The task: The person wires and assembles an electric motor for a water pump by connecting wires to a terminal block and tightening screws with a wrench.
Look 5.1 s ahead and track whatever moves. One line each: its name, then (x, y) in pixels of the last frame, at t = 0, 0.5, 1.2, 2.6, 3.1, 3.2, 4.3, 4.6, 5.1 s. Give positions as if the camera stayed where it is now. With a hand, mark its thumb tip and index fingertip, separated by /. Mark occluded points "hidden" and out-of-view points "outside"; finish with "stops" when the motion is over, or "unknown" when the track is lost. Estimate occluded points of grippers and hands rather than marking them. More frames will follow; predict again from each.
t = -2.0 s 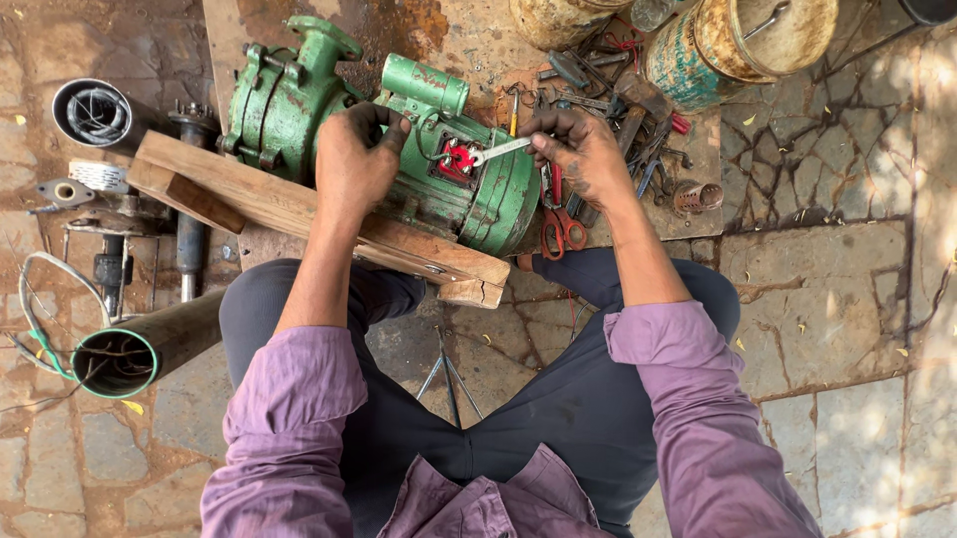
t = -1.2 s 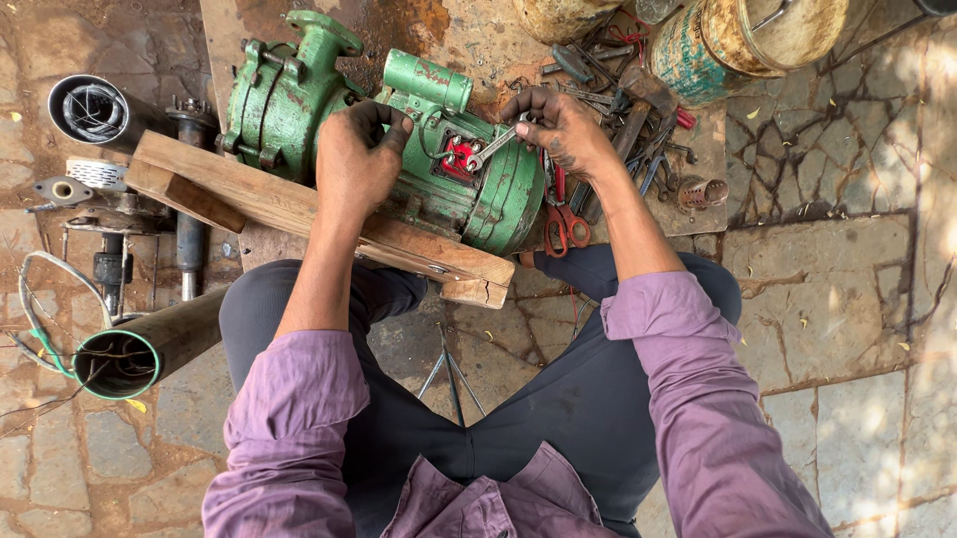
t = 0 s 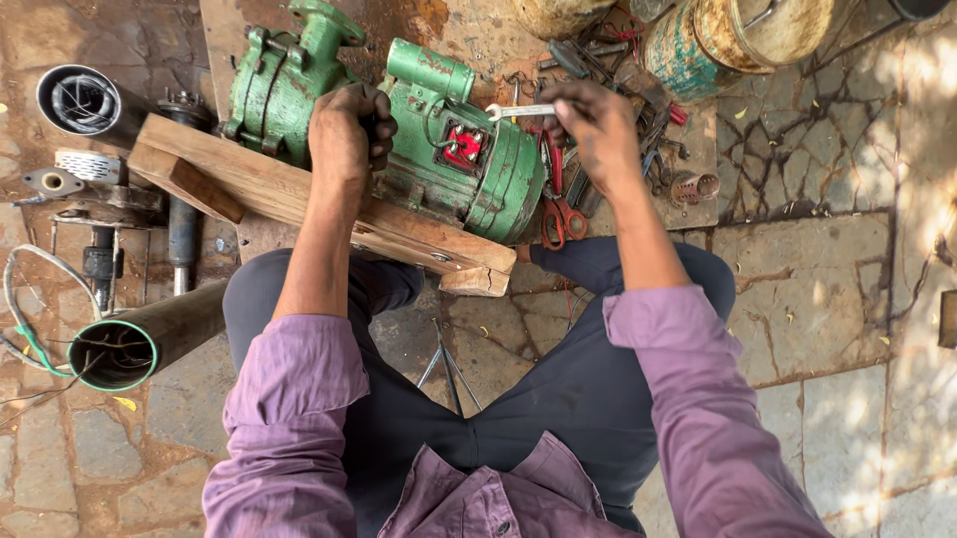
small silver wrench: (522, 111) (484, 187) (473, 187) (470, 179) (596, 128) (593, 128) hidden hidden hidden
left hand: (365, 99)/(380, 113) (430, 125)/(414, 123) (428, 128)/(415, 128) (425, 128)/(412, 124) (344, 96)/(360, 87) (341, 108)/(355, 89) (387, 208)/(431, 208) (365, 201)/(388, 222) (338, 197)/(366, 222)
right hand: (560, 108)/(549, 98) (515, 207)/(512, 191) (494, 206)/(488, 206) (479, 206)/(478, 202) (604, 135)/(603, 139) (598, 140)/(599, 144) (465, 170)/(473, 165) (462, 122)/(469, 124) (492, 123)/(501, 127)

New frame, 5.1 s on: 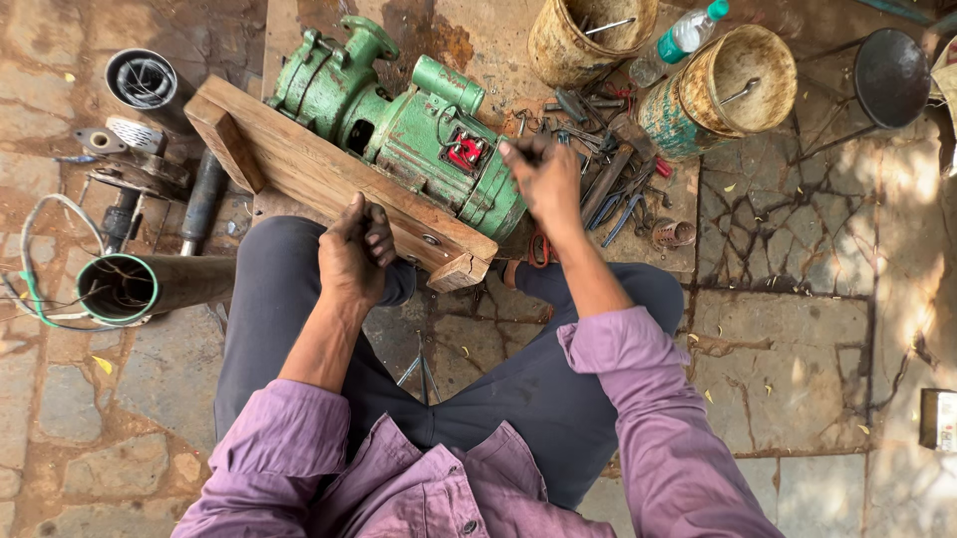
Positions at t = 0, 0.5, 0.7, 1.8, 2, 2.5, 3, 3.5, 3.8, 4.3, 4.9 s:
left hand: (353, 193)/(375, 220) (484, 283)/(493, 299) (521, 316)/(527, 312) (464, 303)/(472, 332) (474, 301)/(478, 332) (470, 290)/(472, 302) (473, 285)/(472, 301) (512, 255)/(520, 255) (523, 262)/(522, 263) (518, 304)/(515, 303) (538, 306)/(532, 296)
right hand: (500, 150)/(507, 155) (515, 252)/(469, 252) (525, 271)/(485, 265) (613, 240)/(610, 227) (615, 238)/(617, 228) (608, 269)/(605, 263) (498, 300)/(516, 300) (507, 271)/(517, 265) (524, 293)/(528, 286) (527, 304)/(526, 295) (569, 273)/(585, 256)

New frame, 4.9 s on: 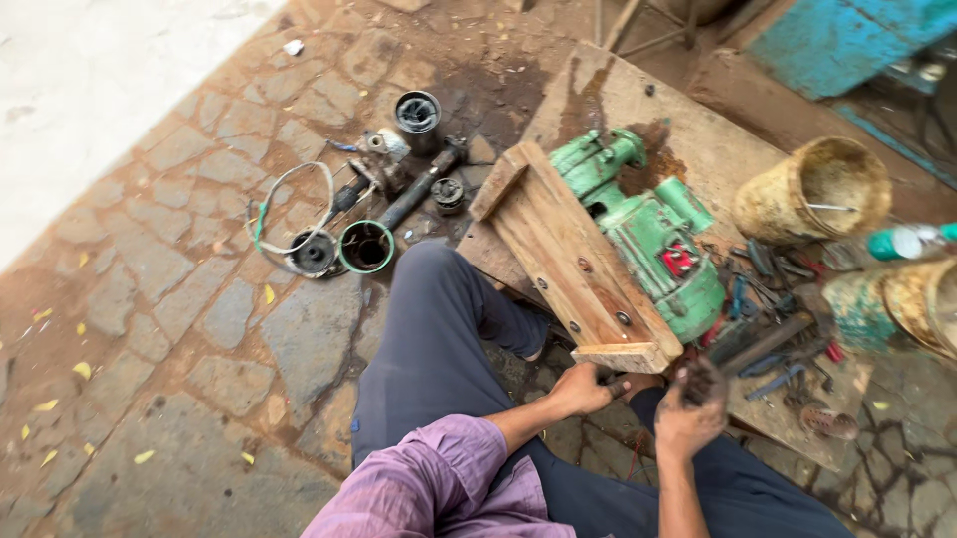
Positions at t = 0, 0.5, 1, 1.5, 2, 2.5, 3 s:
left hand: (625, 386)/(616, 376) (609, 385)/(596, 382) (610, 379)/(601, 365) (600, 378)/(592, 361) (581, 389)/(554, 377) (577, 395)/(564, 382) (566, 427)/(564, 413)
right hand: (678, 368)/(697, 360) (653, 301)/(695, 299) (660, 294)/(697, 289) (656, 293)/(686, 286) (631, 342)/(669, 322) (598, 385)/(611, 375) (557, 360)/(558, 363)

